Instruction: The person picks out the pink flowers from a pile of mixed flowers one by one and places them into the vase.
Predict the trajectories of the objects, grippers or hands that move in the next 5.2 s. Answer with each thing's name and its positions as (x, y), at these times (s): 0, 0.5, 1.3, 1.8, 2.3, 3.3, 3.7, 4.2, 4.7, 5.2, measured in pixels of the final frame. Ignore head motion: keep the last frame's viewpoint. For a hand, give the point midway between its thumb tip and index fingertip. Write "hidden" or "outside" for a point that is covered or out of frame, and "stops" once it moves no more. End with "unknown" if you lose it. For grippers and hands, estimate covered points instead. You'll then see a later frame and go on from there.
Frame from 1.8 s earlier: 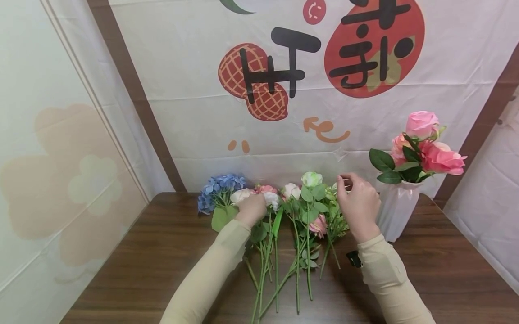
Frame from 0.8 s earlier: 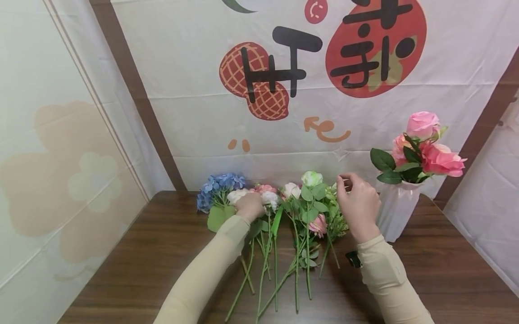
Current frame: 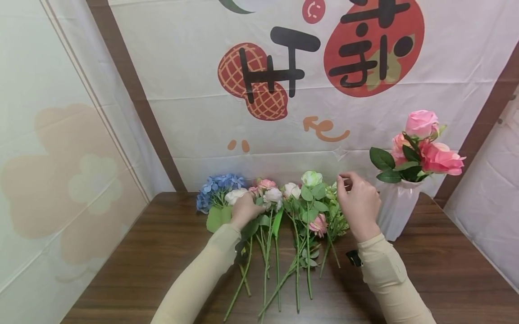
pink peony stem with two blooms and a bud: (262, 193) (264, 190) (261, 186) (262, 188) (258, 186) (253, 184) (255, 183) (252, 179) (252, 172) (256, 170)
left hand: (251, 206) (251, 200) (249, 195) (248, 196) (242, 195) (237, 188) (242, 187) (241, 177) (240, 168) (246, 165)
right hand: (329, 176) (328, 176) (328, 177) (327, 177) (325, 179) (319, 183) (315, 183) (311, 179) (307, 175) (301, 173)

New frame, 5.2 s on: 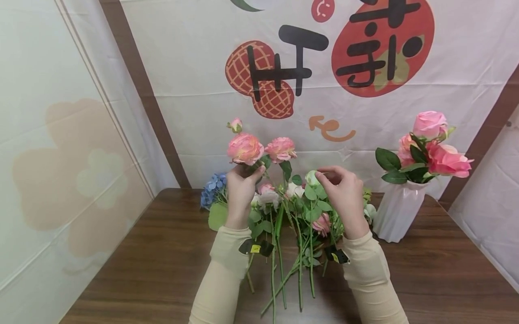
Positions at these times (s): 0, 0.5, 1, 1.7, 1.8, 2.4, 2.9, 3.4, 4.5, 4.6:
pink peony stem with two blooms and a bud: (261, 167) (270, 163) (280, 162) (288, 163) (289, 163) (289, 162) (296, 158) (302, 152) (323, 143) (326, 141)
left hand: (251, 163) (260, 159) (270, 161) (274, 159) (273, 159) (274, 160) (272, 168) (261, 180) (245, 191) (240, 191)
right hand: (306, 172) (301, 172) (291, 174) (290, 177) (290, 177) (292, 176) (300, 171) (306, 163) (326, 151) (329, 148)

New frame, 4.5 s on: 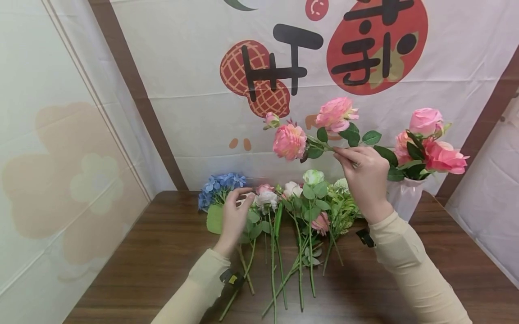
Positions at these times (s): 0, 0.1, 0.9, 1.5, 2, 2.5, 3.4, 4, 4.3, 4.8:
pink peony stem with two blooms and a bud: (319, 142) (323, 140) (335, 126) (343, 120) (351, 118) (355, 119) (374, 120) (390, 120) (392, 121) (399, 122)
left hand: (242, 192) (237, 192) (219, 196) (214, 203) (209, 210) (202, 214) (196, 213) stops
right hand: (323, 150) (325, 147) (339, 134) (346, 127) (352, 127) (356, 127) (372, 130) (385, 131) (388, 132) (393, 133)

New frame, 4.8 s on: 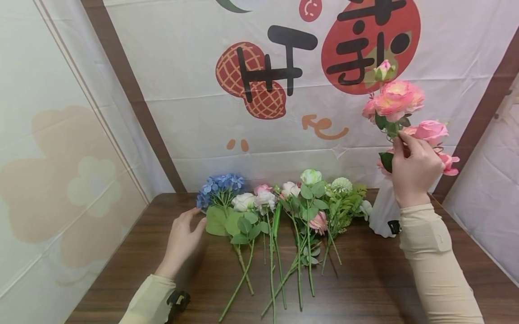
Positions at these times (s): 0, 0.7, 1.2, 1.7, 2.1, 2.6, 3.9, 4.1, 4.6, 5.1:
pink peony stem with two blooms and a bud: (393, 121) (398, 124) (403, 125) (404, 126) (404, 126) (406, 127) (404, 131) (403, 131) (406, 131) (409, 133)
left hand: (192, 213) (192, 215) (186, 216) (180, 218) (175, 219) (173, 220) (171, 219) (170, 219) (173, 220) (181, 212)
right hand: (388, 132) (393, 139) (395, 143) (394, 144) (394, 143) (392, 143) (391, 145) (391, 146) (393, 147) (400, 148)

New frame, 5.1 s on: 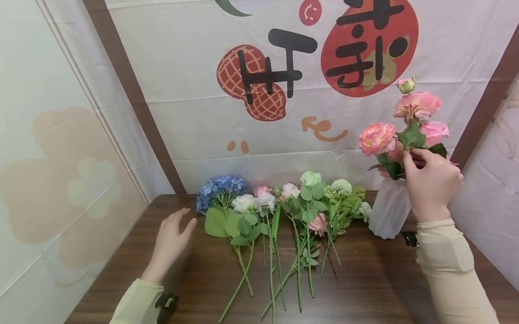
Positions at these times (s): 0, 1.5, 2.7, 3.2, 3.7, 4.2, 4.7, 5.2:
left hand: (182, 213) (221, 190) (246, 186) (257, 190) (265, 199) (264, 214) (263, 217) (261, 218)
right hand: (398, 149) (344, 166) (323, 174) (322, 174) stops

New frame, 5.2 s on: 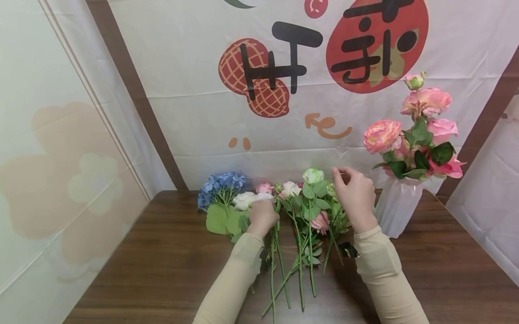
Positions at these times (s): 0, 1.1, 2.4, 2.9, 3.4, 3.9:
pink tulip: (277, 218) (276, 215) (274, 208) (272, 201) (268, 192) (268, 188)
left hand: (263, 216) (264, 201) (267, 195) (266, 186) (260, 174) (258, 169)
right hand: (323, 170) (322, 171) (308, 179) stops

